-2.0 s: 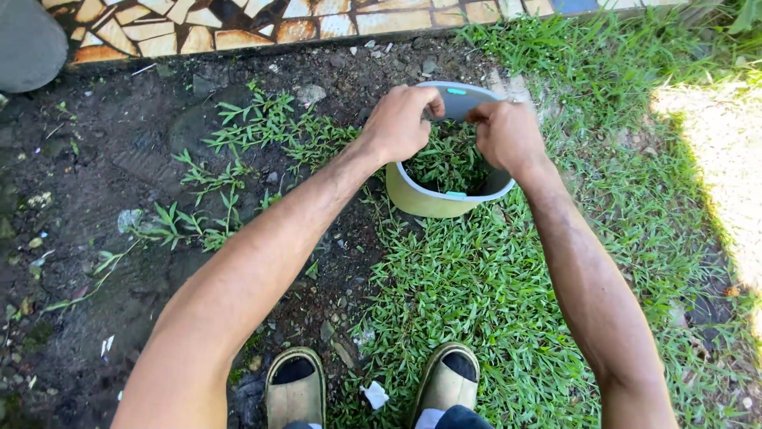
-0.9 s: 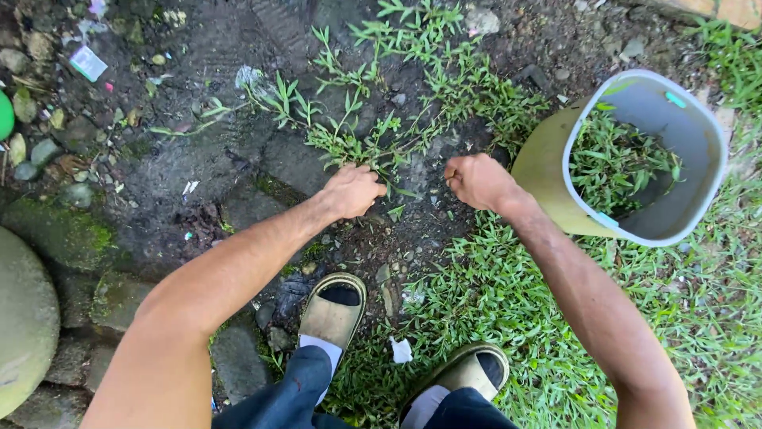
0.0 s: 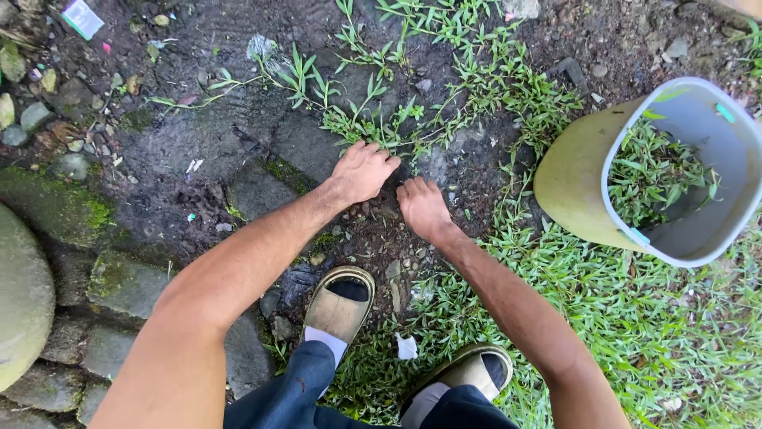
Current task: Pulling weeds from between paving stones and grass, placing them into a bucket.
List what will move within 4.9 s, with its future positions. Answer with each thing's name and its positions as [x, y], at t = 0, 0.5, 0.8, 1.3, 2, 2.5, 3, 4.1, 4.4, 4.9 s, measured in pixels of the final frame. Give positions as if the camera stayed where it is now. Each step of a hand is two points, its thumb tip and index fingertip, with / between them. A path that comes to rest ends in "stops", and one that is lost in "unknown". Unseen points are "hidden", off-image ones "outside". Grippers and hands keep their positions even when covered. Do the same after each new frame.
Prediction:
leafy grass weed clump: [369, 127] [369, 127] [368, 114] [374, 116] [351, 124] [355, 122] [354, 122] [352, 117] [354, 120] [340, 34]
left hand: [373, 180]/[392, 161] [372, 168]/[389, 155] [365, 150]/[368, 141] [365, 136]/[357, 131] [361, 172]/[365, 168] [370, 160]/[377, 151] [368, 162]/[372, 152] [347, 158]/[345, 161] [348, 161]/[345, 163] [339, 73]/[335, 73]
right hand: [408, 202]/[407, 196] [431, 185]/[425, 177] [421, 162]/[412, 148] [421, 139]/[414, 110] [379, 145]/[383, 142] [384, 127]/[389, 122] [397, 137]/[401, 132] [399, 159]/[397, 160] [395, 158]/[396, 157] [403, 132]/[399, 129]

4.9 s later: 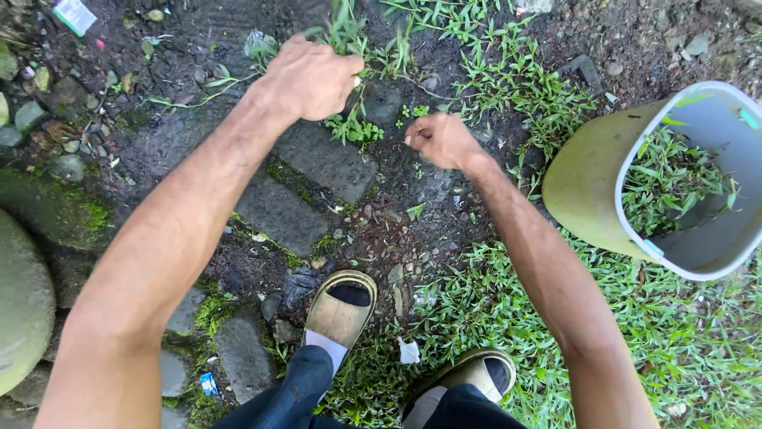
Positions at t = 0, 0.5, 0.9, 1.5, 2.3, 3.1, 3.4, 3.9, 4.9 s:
leafy grass weed clump: [351, 42] outside [623, 32] outside hidden hidden hidden hidden hidden
left hand: [349, 81]/[345, 80] outside [626, 66]/[592, 50] [746, 214]/outside [454, 148]/[451, 122] [467, 135]/[466, 123] [468, 138]/[469, 125] [467, 130]/[466, 131] unknown
right hand: [412, 140]/[408, 137] [461, 93]/[460, 82] [661, 138]/[657, 121] outside [507, 161]/[506, 152] [482, 133]/[478, 111] [486, 139]/[484, 130] [499, 149]/[488, 143] unknown

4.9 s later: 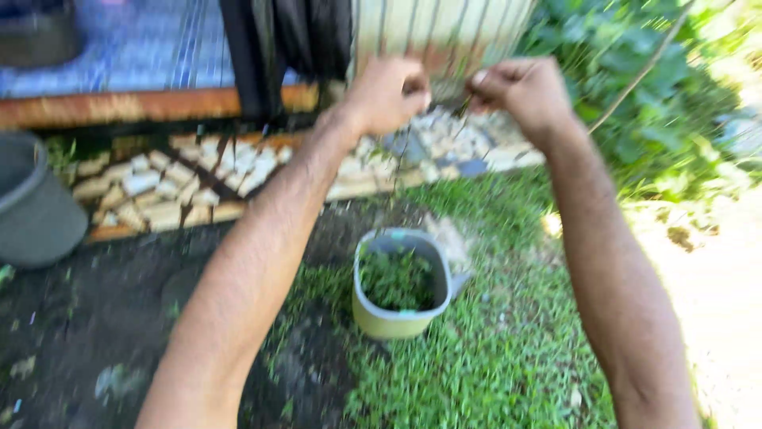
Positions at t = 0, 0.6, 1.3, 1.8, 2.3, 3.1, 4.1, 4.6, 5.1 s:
long trailing grass runner: [429, 137] [485, 110] [416, 175] [391, 244] [379, 256] [361, 255] hidden hidden hidden
left hand: [426, 97]/[423, 94] [471, 103]/[466, 102] [408, 175]/[406, 172] [401, 206]/[401, 203] [367, 237]/[362, 233] [288, 267]/[292, 263] [157, 377]/[152, 375] [165, 367]/[160, 368] [161, 366]/[157, 361]
right hand: [477, 79]/[472, 81] [512, 83]/[504, 87] [457, 151]/[453, 153] [421, 213]/[420, 208] [396, 260]/[398, 246] [384, 275]/[378, 272] [201, 348]/[201, 346] [186, 356]/[182, 352] [197, 346]/[197, 345]

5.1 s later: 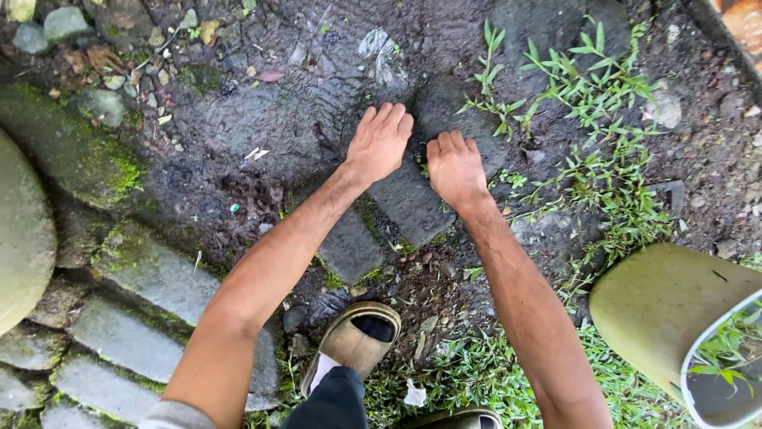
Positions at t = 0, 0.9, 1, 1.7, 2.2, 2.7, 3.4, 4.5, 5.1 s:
small round-leaved weed tuft: [425, 164] [442, 174] [441, 173] [433, 167] [432, 170] [434, 172] [425, 165] [651, 239] outside
left hand: [400, 136]/[402, 127] [411, 150]/[412, 145] [413, 147]/[411, 143] [412, 153]/[409, 149] [412, 161]/[412, 159] [414, 155]/[411, 150] [404, 155]/[403, 149] [599, 217]/[605, 209] outside
right hand: [439, 160]/[439, 155] [452, 160]/[457, 155] [453, 159]/[457, 154] [444, 162]/[439, 154] [445, 163]/[446, 157] [441, 167]/[443, 162] [436, 172]/[431, 165] [661, 249]/[670, 229] outside

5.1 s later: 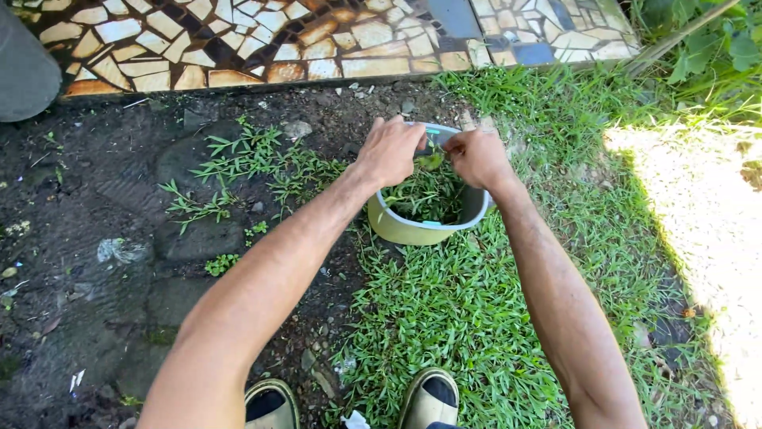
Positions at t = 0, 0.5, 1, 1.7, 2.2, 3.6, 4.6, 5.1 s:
small green weed sprig: [221, 263] [221, 263] [221, 263] [221, 263] [221, 258] [193, 253] [214, 256] [224, 252]
small green weed tuft: hidden hidden hidden hidden hidden [233, 264] [239, 241] [243, 247]
left hand: [404, 152]/[417, 147] [307, 161]/[314, 154] [210, 255]/[214, 244] [233, 262]/[231, 255] [238, 268]/[232, 257] [211, 261]/[206, 259] [230, 266]/[222, 264] [231, 265]/[227, 259]
right hand: [456, 151]/[448, 143] [385, 154]/[380, 150] [254, 244]/[245, 239] [258, 255]/[253, 256] [260, 250]/[254, 245] [242, 257]/[225, 256] [246, 243]/[241, 236] [251, 249]/[246, 242]

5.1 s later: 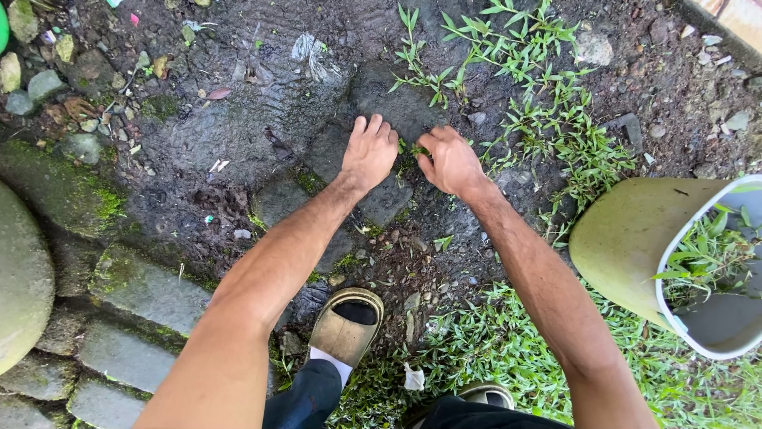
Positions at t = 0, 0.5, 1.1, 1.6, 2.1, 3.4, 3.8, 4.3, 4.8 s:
small green weed sprig: [400, 144] [383, 136] [391, 144] [397, 137] [582, 129] hidden hidden hidden hidden
small green weed tuft: [418, 150] [400, 176] [397, 176] [425, 140] [616, 148] hidden hidden hidden hidden
left hand: [385, 149]/[385, 140] [375, 141]/[370, 133] [382, 150]/[378, 139] [388, 145]/[383, 136] [578, 141]/[571, 124] [682, 217]/[703, 213] [518, 147]/[524, 146] [404, 155]/[412, 152] [407, 162]/[414, 161]
right hand: [423, 158]/[423, 145] [412, 186]/[401, 170] [411, 178]/[405, 172] [432, 143]/[431, 137] [607, 164]/[614, 146] [743, 227]/[735, 208] [575, 181]/[570, 174] [445, 167]/[446, 161] [438, 160]/[440, 159]

